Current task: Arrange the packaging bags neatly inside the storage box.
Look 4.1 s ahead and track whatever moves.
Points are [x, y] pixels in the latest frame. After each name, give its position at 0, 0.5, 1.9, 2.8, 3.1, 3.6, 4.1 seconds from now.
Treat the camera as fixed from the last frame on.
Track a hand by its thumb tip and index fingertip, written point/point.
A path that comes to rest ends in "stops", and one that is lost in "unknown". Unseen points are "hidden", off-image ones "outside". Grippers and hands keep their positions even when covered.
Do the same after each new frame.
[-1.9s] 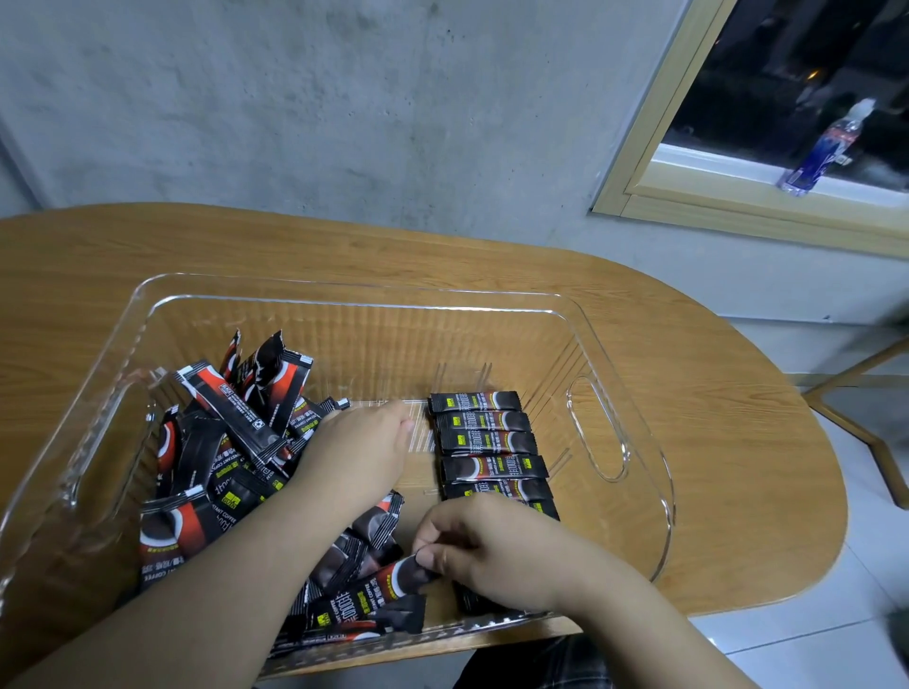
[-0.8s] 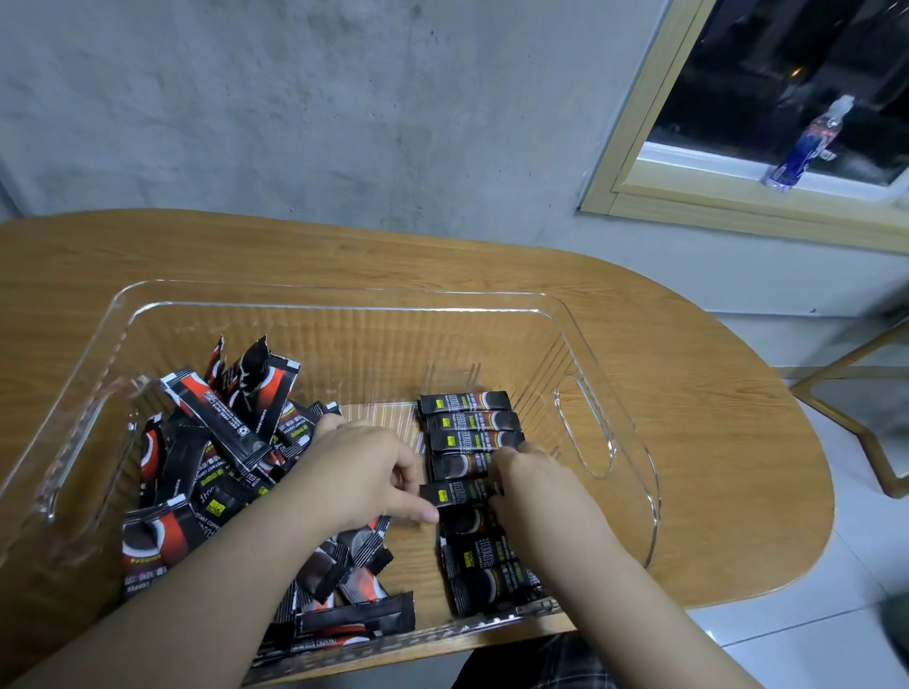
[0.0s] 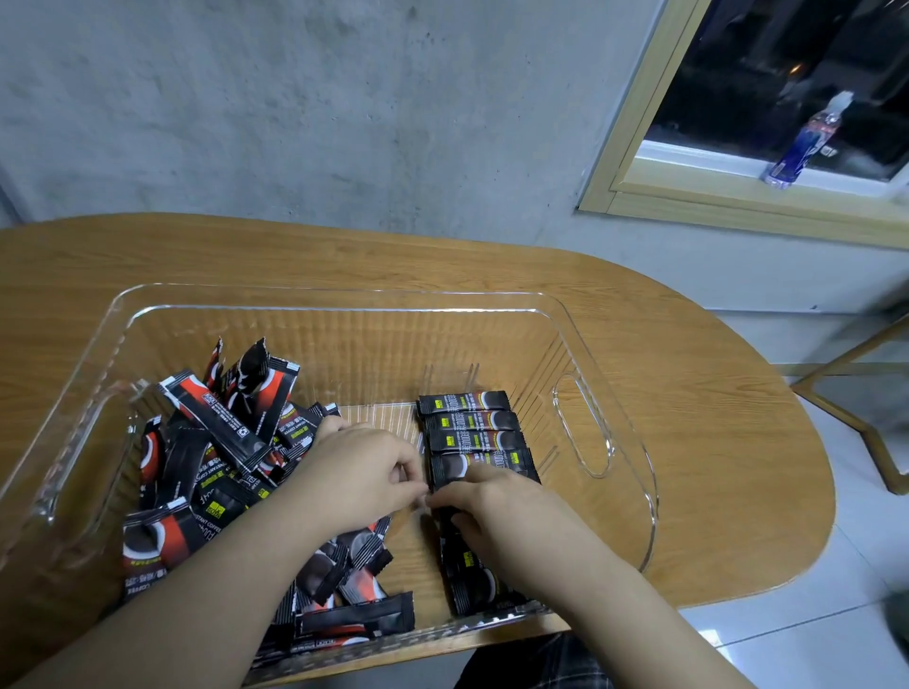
black and red coffee sachet: [355, 617] [355, 617] [453, 474] [436, 469] [465, 511] [467, 517] hidden
left hand: [432, 468]/[419, 480] [408, 428]/[407, 442] [411, 426]/[404, 448] [417, 430]/[383, 468] [405, 406]/[401, 441] stops
right hand: [454, 499]/[411, 481] [481, 466]/[452, 440] [474, 483]/[473, 460] [436, 473]/[434, 453] [471, 508]/[463, 492] [505, 507]/[488, 499] [461, 547]/[461, 541]

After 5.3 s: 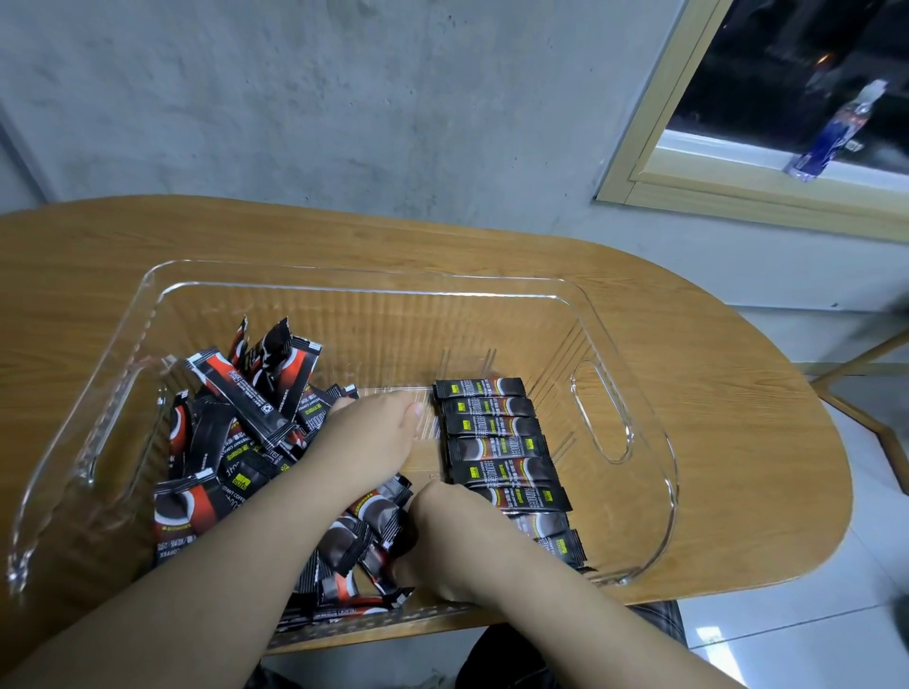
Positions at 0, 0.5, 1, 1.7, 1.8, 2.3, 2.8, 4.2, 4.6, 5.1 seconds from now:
black and red coffee sachet: [381, 571] [455, 444] [438, 424] [498, 535] stops
black and red coffee sachet: hidden hidden hidden hidden hidden hidden hidden [387, 547] [387, 547] [382, 525]
left hand: [419, 391]/[412, 423] [436, 380]/[410, 453] [401, 380]/[406, 427] [410, 368]/[418, 420] [409, 369]/[419, 421] [415, 372]/[414, 421] [414, 378]/[413, 424] [396, 381]/[400, 401] stops
right hand: [390, 565]/[415, 548] [489, 439]/[499, 447] [440, 424]/[435, 411] [509, 530]/[499, 480] [517, 517]/[500, 471] [541, 517]/[517, 520] [543, 530]/[540, 541] [542, 499]/[547, 504] [495, 525]/[504, 521] [396, 547]/[414, 538]

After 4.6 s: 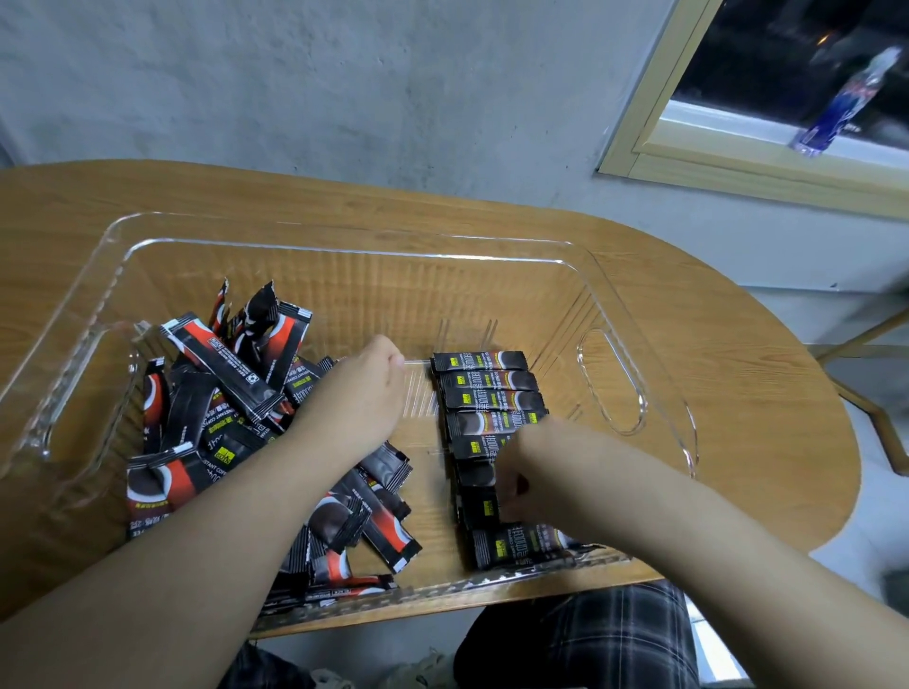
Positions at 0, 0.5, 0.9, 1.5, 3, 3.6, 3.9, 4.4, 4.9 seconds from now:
black and red coffee sachet: [384, 526] [377, 502] [467, 400] [494, 474] [513, 503] stops
black and red coffee sachet: [384, 466] [384, 466] [384, 466] [384, 466] [457, 399] [484, 441] [493, 473] stops
left hand: [393, 353]/[397, 375] [388, 350]/[398, 368] [425, 359]/[399, 417] [416, 342]/[415, 396] [427, 350]/[406, 399] [435, 349]/[413, 413] [432, 352]/[416, 406] [381, 347]/[392, 355] [376, 343]/[390, 344]
right hand: [497, 501]/[506, 497] [393, 524]/[411, 515] [494, 407]/[509, 405] [512, 445]/[493, 444] [508, 382]/[479, 392] [496, 421]/[487, 427] [521, 477]/[509, 476] [468, 458]/[470, 459] [377, 460]/[392, 439]

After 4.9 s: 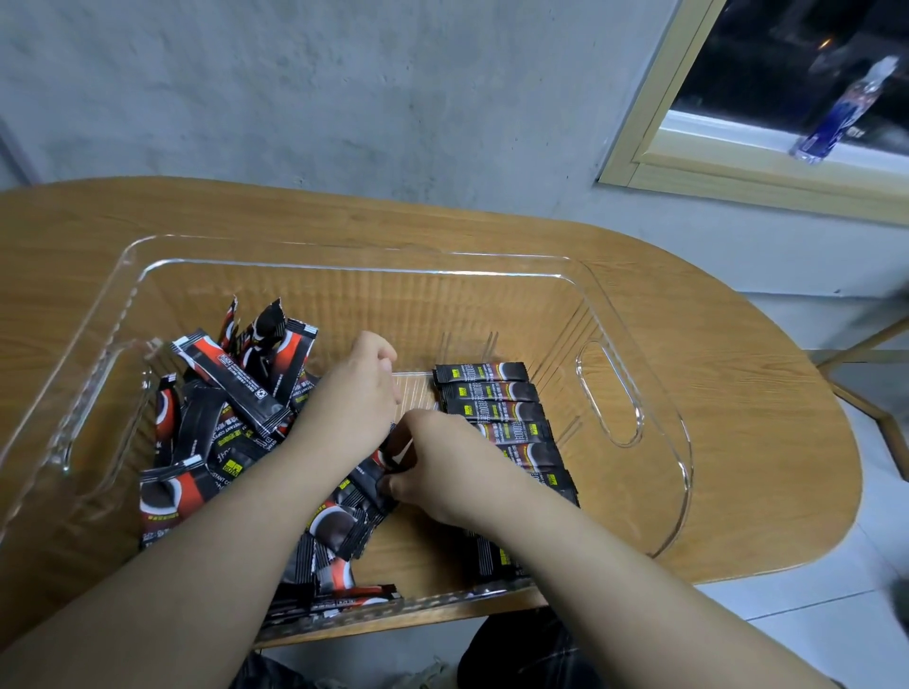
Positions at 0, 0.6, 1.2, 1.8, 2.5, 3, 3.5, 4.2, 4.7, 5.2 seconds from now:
black and red coffee sachet: [386, 460] [390, 456] [449, 403] [465, 447] [481, 487] hidden hidden [485, 484] stops
black and red coffee sachet: hidden hidden [390, 512] [390, 512] [390, 512] [390, 512] [385, 514] [447, 405] [476, 446] [463, 452]
left hand: [379, 356]/[393, 357] [392, 364]/[408, 391] [411, 359]/[408, 419] [417, 368]/[398, 423] [424, 376]/[402, 419] [424, 374]/[404, 418] [389, 363]/[391, 382] [414, 364]/[397, 410] [409, 372]/[412, 398] [464, 464]/[421, 449]
right hand: [380, 472]/[395, 450] [405, 442]/[407, 446] [494, 366]/[492, 379] [496, 412]/[477, 425] [493, 471]/[475, 464] [478, 478]/[430, 492] [366, 511]/[400, 479] [449, 423]/[449, 390] [524, 433]/[498, 437] [464, 462]/[467, 439]

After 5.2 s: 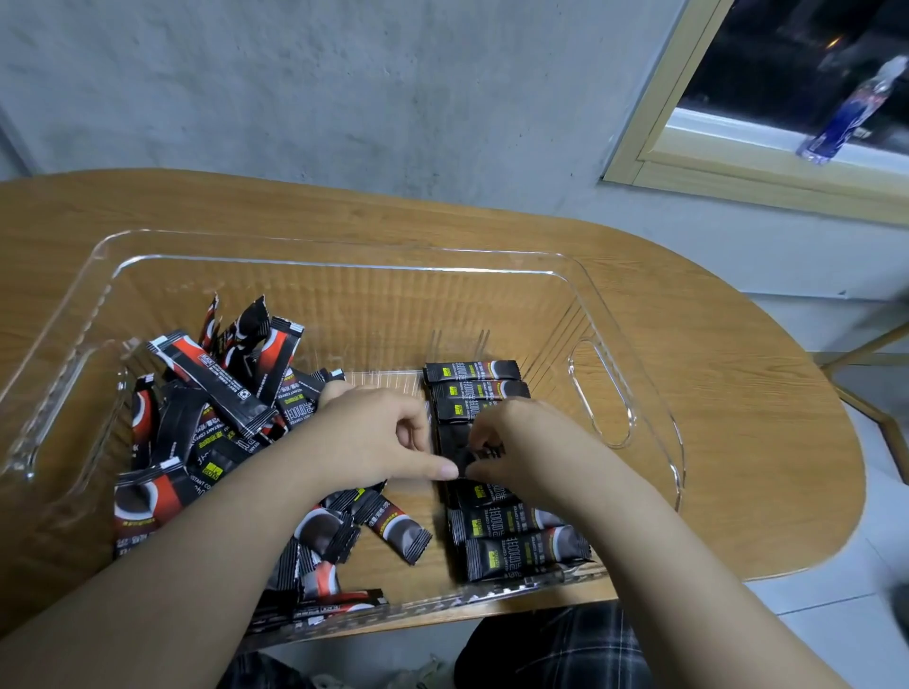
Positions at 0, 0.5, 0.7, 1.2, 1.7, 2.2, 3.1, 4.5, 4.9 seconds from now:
black and red coffee sachet: [389, 521] [389, 521] [382, 518] [390, 494] [469, 422] [458, 434] hidden [464, 429] [464, 429]
black and red coffee sachet: hidden hidden hidden hidden [365, 481] [365, 481] [411, 424] [456, 399] [448, 399]
left hand: [463, 464]/[420, 448] [420, 400]/[419, 424] [379, 389]/[404, 387] [384, 377]/[399, 383] [391, 377]/[402, 390] [434, 425]/[428, 438] [411, 362]/[392, 404] [389, 374]/[403, 388] [367, 380]/[391, 375]
right hand: [463, 462]/[467, 439] [425, 485]/[431, 474] [382, 525]/[402, 489] [397, 492]/[421, 506] [530, 406]/[502, 407] [505, 418]/[471, 409] [437, 393]/[441, 400] [508, 397]/[479, 393] [464, 396]/[453, 379]

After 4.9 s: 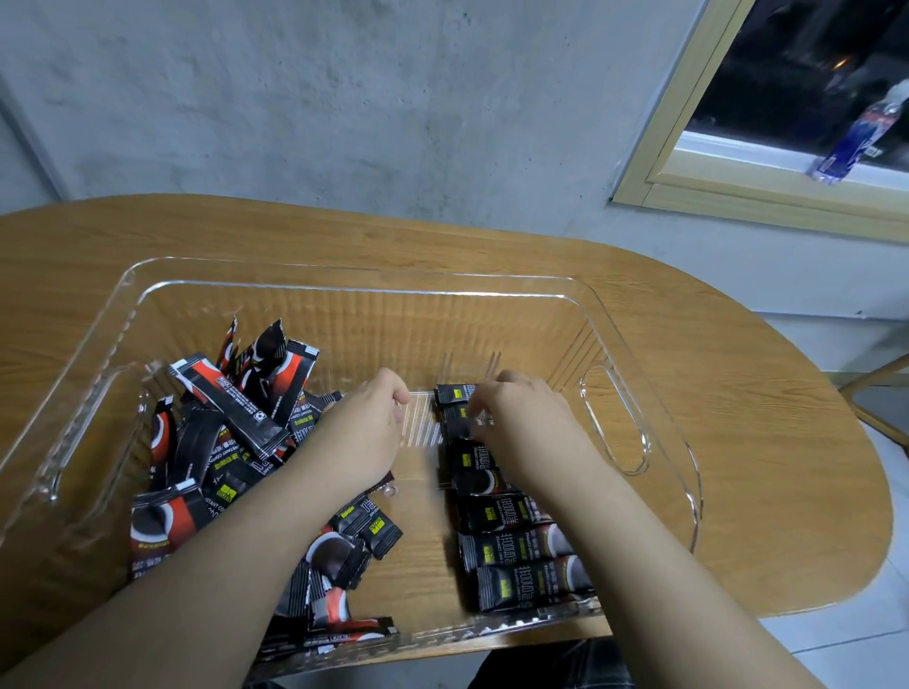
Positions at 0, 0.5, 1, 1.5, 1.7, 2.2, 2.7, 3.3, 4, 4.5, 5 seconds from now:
black and red coffee sachet: [371, 526] [375, 499] [466, 402] [437, 411] [453, 409] [461, 408] [468, 399] stops
black and red coffee sachet: hidden hidden [377, 481] [377, 481] [377, 481] [377, 481] [376, 466] [430, 393] [443, 391] [464, 387] [464, 391]
left hand: [379, 402]/[403, 396] [357, 408]/[387, 381] [401, 381]/[408, 398] [397, 385]/[405, 395] [397, 385]/[404, 394] [397, 384]/[406, 391] [348, 401]/[370, 358] [389, 373]/[408, 376] [412, 398]/[405, 387] [417, 409]/[412, 380] [423, 407]/[416, 385]
right hand: [475, 419]/[464, 401] [384, 492]/[402, 493] [537, 396]/[520, 401] [459, 406]/[411, 390] [484, 408]/[428, 386] [506, 408]/[448, 379] [377, 460]/[402, 460] [465, 367]/[466, 374] [449, 396]/[436, 386] [501, 381]/[476, 370] [528, 412]/[495, 403]

